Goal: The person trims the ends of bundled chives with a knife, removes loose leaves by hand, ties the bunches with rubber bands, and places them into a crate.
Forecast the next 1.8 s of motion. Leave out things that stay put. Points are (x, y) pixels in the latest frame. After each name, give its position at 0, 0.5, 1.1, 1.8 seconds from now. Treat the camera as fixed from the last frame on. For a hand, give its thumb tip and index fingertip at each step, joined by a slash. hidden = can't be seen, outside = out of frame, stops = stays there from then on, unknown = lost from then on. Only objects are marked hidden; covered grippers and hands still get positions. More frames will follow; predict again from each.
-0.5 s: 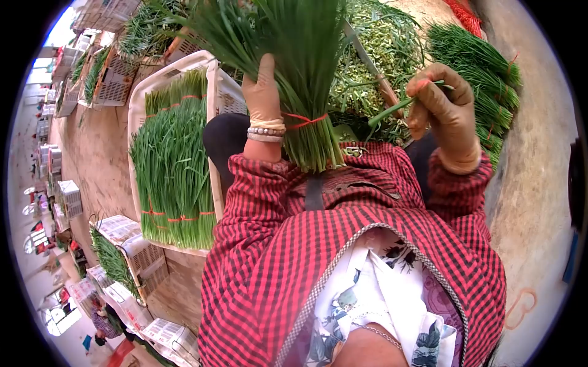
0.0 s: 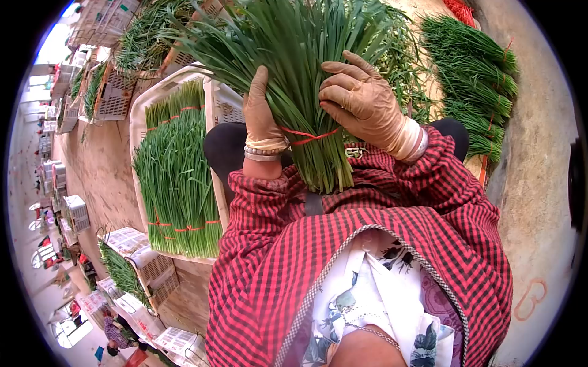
left hand: (263, 69)/(281, 61) (275, 71)/(290, 64) (277, 71)/(295, 65) (276, 74)/(295, 68)
right hand: (327, 104)/(329, 97) (326, 75)/(328, 63) (323, 75)/(323, 73) (316, 80)/(320, 76)

